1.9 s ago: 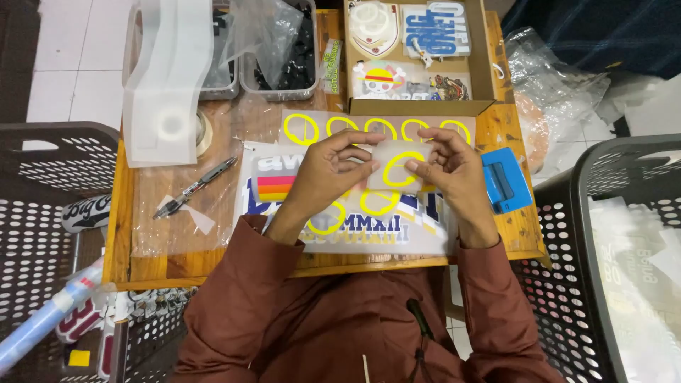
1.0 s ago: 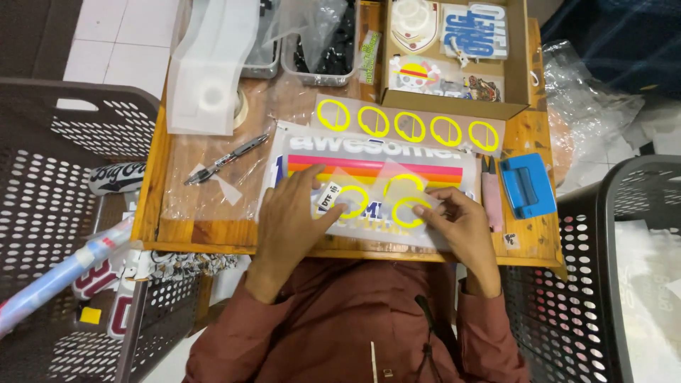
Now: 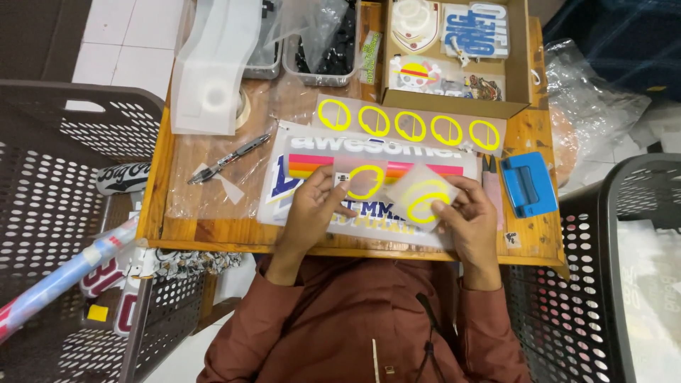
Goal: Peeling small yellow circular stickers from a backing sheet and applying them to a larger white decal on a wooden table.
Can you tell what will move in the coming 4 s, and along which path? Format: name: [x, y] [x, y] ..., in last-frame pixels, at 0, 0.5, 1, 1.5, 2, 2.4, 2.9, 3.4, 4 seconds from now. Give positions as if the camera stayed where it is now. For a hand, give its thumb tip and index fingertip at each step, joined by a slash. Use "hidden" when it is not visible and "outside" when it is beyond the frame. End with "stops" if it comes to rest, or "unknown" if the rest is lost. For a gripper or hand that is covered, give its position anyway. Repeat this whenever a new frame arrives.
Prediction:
small yellow ring sticker on clear film: [429, 206] [391, 191] [403, 194] [381, 191] [398, 190] [370, 189] [382, 198] [389, 195] [390, 192]
small yellow ring sticker on clear film: [425, 195] [384, 185] [395, 186] [373, 186] [365, 183] hidden hidden hidden hidden
left hand: [346, 185]/[350, 172] [355, 189]/[356, 163] [338, 179]/[348, 158] [341, 182]/[356, 166] [335, 180]/[347, 160] [346, 187]/[355, 163] [369, 195]/[376, 174] [375, 200]/[372, 184] [379, 197]/[379, 182]
right hand: [437, 202]/[449, 178] [395, 190]/[400, 160] [410, 194]/[416, 162] [386, 190]/[391, 161] [408, 187]/[420, 160] [373, 188]/[385, 165] [397, 203]/[400, 191] [399, 204]/[408, 191] [404, 199]/[403, 180]

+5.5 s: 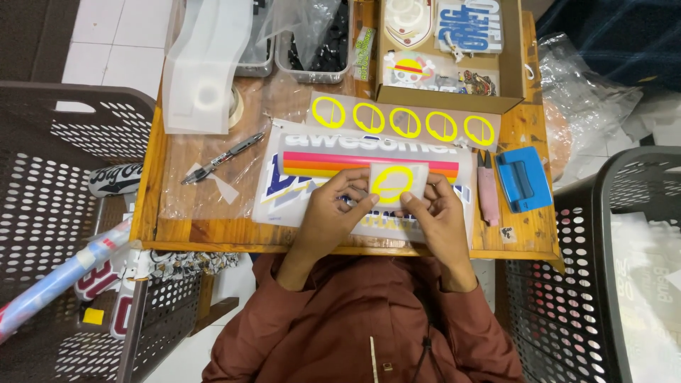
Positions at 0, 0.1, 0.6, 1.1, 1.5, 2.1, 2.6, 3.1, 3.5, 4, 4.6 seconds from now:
small yellow ring sticker on clear film: [393, 184] [393, 184] [389, 186] [382, 196] stops
long strip of yellow ring stickers: [405, 122] [405, 122] [405, 122] [405, 122] [405, 122] [407, 116] [381, 101] [386, 117] [423, 66] outside [405, 99]
left hand: [376, 200]/[372, 175] [376, 198]/[371, 175] [371, 194]/[371, 176] [357, 193]/[356, 169] [318, 115]/[296, 90] [325, 110]/[330, 90] [286, 71]/[286, 58] [328, 87]/[328, 71] [377, 129]/[369, 49] [382, 125]/[384, 119] [319, 99]/[326, 90]
right hand: [404, 195]/[410, 177] [404, 195]/[410, 179] [402, 196]/[409, 180] [401, 206]/[408, 190] [392, 204]/[401, 184] [401, 198]/[402, 187] [460, 137]/[474, 118] [392, 130]/[391, 84] [447, 52]/[459, 33] [522, 13]/outside [511, 84]/[520, 78]

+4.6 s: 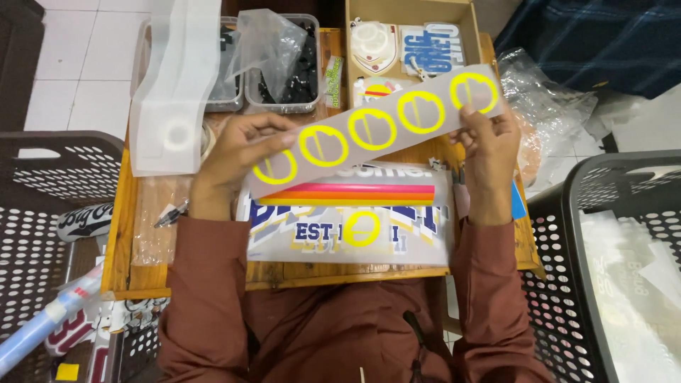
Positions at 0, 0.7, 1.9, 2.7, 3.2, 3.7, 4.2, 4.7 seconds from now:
long strip of yellow ring stickers: [372, 129] [353, 149] [346, 215] [342, 210] [331, 209] [338, 214] [347, 217] [348, 217]
pink-handled thread snips: [460, 206] [460, 206] [460, 206] [467, 180] [390, 124] [390, 149] [395, 151] [396, 153]
left hand: [289, 136]/[295, 127] [252, 115]/[298, 105] [354, 167]/[362, 137] [346, 167]/[352, 123] [337, 159]/[342, 120] [345, 164]/[351, 123] [353, 171]/[362, 131] [357, 172]/[363, 131]
right hand: [469, 109]/[477, 102] [432, 124]/[440, 113] [448, 150]/[449, 136] [465, 194]/[477, 169] [401, 132]/[387, 124] [391, 150]/[386, 159] [392, 154]/[389, 164] [394, 155]/[391, 164]

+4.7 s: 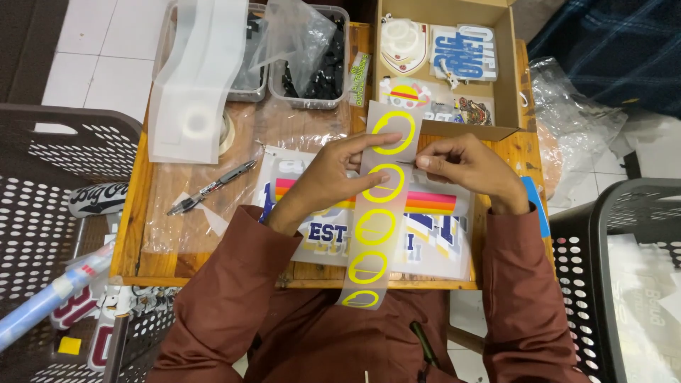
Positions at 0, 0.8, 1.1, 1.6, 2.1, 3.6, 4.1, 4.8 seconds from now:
pink-handled thread snips: [430, 163] [429, 165] [429, 165] [425, 165] [423, 164] [415, 164] [412, 165] [406, 166]
left hand: [386, 179]/[397, 137] [389, 182]/[400, 139] [389, 180]/[400, 137] [392, 184]/[403, 140] [393, 186]/[404, 142] [395, 189]/[405, 144] stops
right hand: [424, 163]/[420, 172] [421, 165]/[420, 178] [421, 165]/[419, 178] [419, 167]/[416, 177] [415, 168]/[414, 178] [409, 167]/[407, 176] [408, 167]/[402, 170] [402, 170]/[397, 171]

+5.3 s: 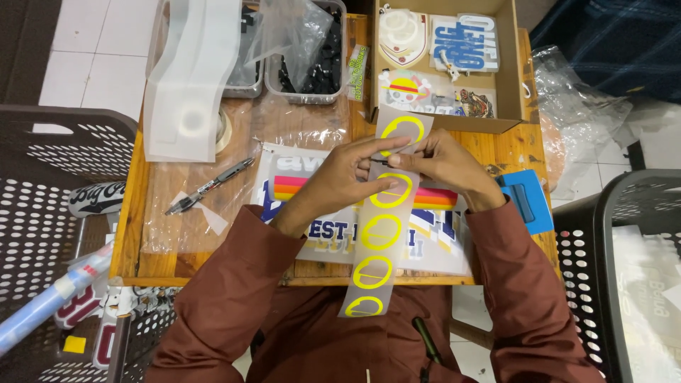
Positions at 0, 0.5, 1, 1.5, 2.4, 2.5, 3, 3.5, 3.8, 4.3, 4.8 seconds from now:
long strip of yellow ring stickers: [381, 232] [376, 224] [376, 225] [370, 225] [287, 215] [288, 214] [293, 216] stops
single yellow ring sticker on square film: hidden [393, 126] [392, 125] [413, 118] [392, 216] [388, 229] [376, 233] stops
pink-handled thread snips: [403, 161] [451, 146] [466, 122] [465, 115] [440, 208] [433, 225] [411, 233] [407, 198] [398, 193] [423, 238] [430, 228]
left hand: [395, 185]/[407, 140] [387, 177]/[396, 133] [386, 175]/[394, 131] [377, 171]/[383, 127] [300, 147]/[300, 104] [300, 144]/[299, 102] [310, 150]/[308, 108] [309, 147]/[307, 108] [310, 146]/[309, 108] [305, 146]/[304, 105] [307, 145]/[303, 105]
right hand: [397, 164]/[397, 169] [442, 161]/[442, 146] [446, 134]/[445, 129] [438, 127]/[443, 125] [423, 222]/[419, 220] [416, 237]/[413, 233] [400, 239]/[414, 239] [395, 210]/[404, 183] [391, 204]/[398, 181] [404, 256]/[425, 232] [413, 245]/[428, 217]

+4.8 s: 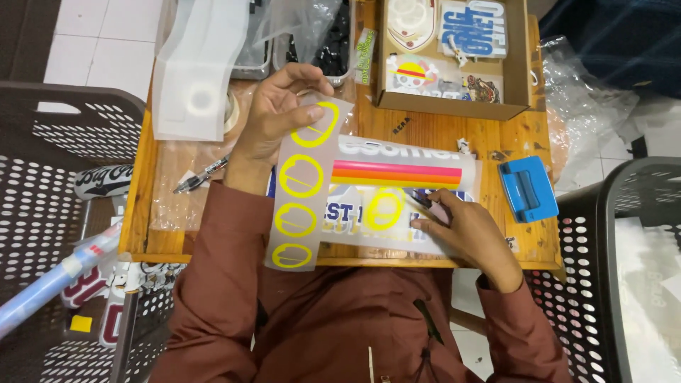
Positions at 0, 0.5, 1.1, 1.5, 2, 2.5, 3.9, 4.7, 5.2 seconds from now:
long strip of yellow ring stickers: [300, 188] [301, 186] [308, 175] [304, 146] [306, 156] stops
single yellow ring sticker on square film: [385, 207] [380, 209] [388, 204] [388, 204] [388, 204] [388, 204] [398, 198] [399, 198] [406, 201]
pink-handled thread snips: [435, 210] [414, 215] [459, 142] [441, 133] [452, 135] stops
left hand: [318, 118]/[314, 77] [320, 117]/[318, 77] [322, 107]/[322, 71] [311, 70]/[327, 63] [371, 255]/[377, 231] [358, 230]/[371, 216] [379, 209]/[383, 169] [383, 203]/[381, 163] [378, 198]/[385, 169]
right hand: [418, 226]/[433, 200] [400, 225]/[407, 198] [453, 156]/[460, 133] [445, 138]/[446, 125] [441, 235]/[443, 208] [434, 239]/[436, 216] [410, 207]/[429, 172] [419, 197]/[423, 169] [430, 198]/[427, 171]

